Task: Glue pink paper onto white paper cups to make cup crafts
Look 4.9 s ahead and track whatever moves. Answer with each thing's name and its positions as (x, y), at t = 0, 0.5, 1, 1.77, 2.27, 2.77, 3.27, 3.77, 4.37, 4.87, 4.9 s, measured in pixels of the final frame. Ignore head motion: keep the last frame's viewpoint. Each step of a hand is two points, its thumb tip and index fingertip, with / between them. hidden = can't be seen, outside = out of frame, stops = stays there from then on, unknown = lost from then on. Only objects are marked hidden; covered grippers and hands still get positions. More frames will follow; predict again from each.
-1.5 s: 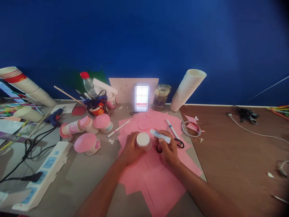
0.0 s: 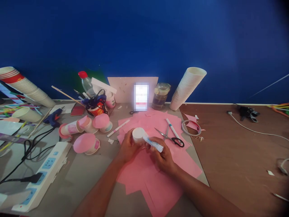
glue tube: (154, 144) (158, 139) (152, 147) (153, 148) (154, 146) (155, 145) (156, 144) (156, 142) (160, 139) (158, 138) (158, 136)
right hand: (152, 148)/(149, 140) (160, 141)/(155, 135) (152, 151)/(148, 143) (154, 151)/(149, 143) unknown

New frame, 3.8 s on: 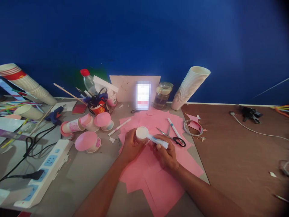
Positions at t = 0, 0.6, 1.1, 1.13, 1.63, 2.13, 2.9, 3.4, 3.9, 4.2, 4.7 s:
glue tube: (158, 142) (162, 138) (160, 137) (160, 136) (155, 145) (161, 139) (159, 141) (160, 134) (158, 135) (157, 136) (152, 145)
left hand: (145, 140)/(141, 130) (143, 140)/(139, 129) (143, 143)/(141, 131) (144, 144)/(142, 131) (143, 140)/(140, 129) (141, 141)/(141, 130) (144, 142)/(141, 131) (141, 141)/(137, 128) (142, 141)/(137, 128) (141, 143)/(132, 123) (123, 129)/(124, 126)
right hand: (159, 145)/(155, 138) (162, 141)/(159, 134) (159, 139)/(156, 133) (160, 139)/(157, 132) (154, 150)/(151, 142) (160, 142)/(157, 135) (157, 145)/(154, 137) (164, 136)/(160, 131) (157, 137)/(160, 129) (157, 139)/(160, 130) (154, 149)/(154, 141)

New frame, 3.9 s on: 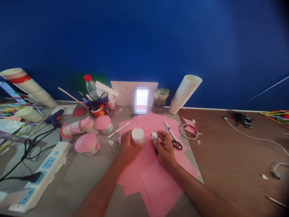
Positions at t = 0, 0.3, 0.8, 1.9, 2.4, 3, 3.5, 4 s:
glue tube: (155, 137) (155, 138) (150, 148) (148, 155) (150, 153) (151, 158) (157, 144) (157, 135)
left hand: (140, 143)/(136, 131) (139, 145)/(132, 126) (123, 131)/(124, 128) (136, 148)/(137, 143) (140, 149)/(139, 145) (139, 153)/(143, 146) (130, 146)/(121, 131) (140, 147)/(134, 130)
right hand: (155, 139)/(158, 132) (155, 141)/(157, 133) (152, 151)/(152, 143) (150, 158)/(147, 151) (151, 156)/(148, 149) (150, 159)/(148, 151) (155, 145)/(155, 136) (157, 134)/(158, 127)

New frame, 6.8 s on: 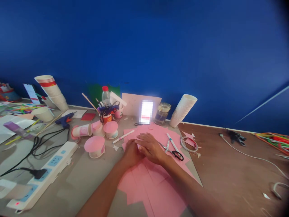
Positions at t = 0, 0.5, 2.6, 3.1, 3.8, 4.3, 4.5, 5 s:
white paper cup: hidden hidden (138, 144) (145, 141) (142, 146) stops
pink paper circle: (140, 145) hidden (136, 135) (143, 132) (141, 135) stops
right hand: (140, 146)/(134, 142) (139, 146)/(134, 143) (142, 146)/(141, 137) (146, 142)/(143, 135) (144, 146)/(140, 138) stops

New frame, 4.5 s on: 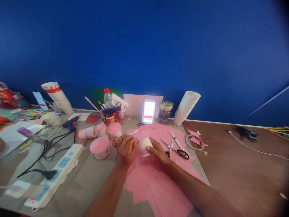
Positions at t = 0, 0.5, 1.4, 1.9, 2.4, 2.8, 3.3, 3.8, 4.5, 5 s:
pink paper circle: (143, 136) (144, 136) (136, 139) stops
left hand: (134, 141)/(136, 140) (134, 142)/(135, 137) (132, 135)/(140, 134) unknown
right hand: (147, 147)/(142, 139) (148, 146)/(143, 140) (145, 145)/(142, 148) (145, 143)/(145, 147) (145, 143)/(145, 147) (145, 143)/(144, 147) (145, 144)/(143, 146) (146, 143)/(142, 145) (146, 142)/(140, 144) (146, 143)/(141, 143)

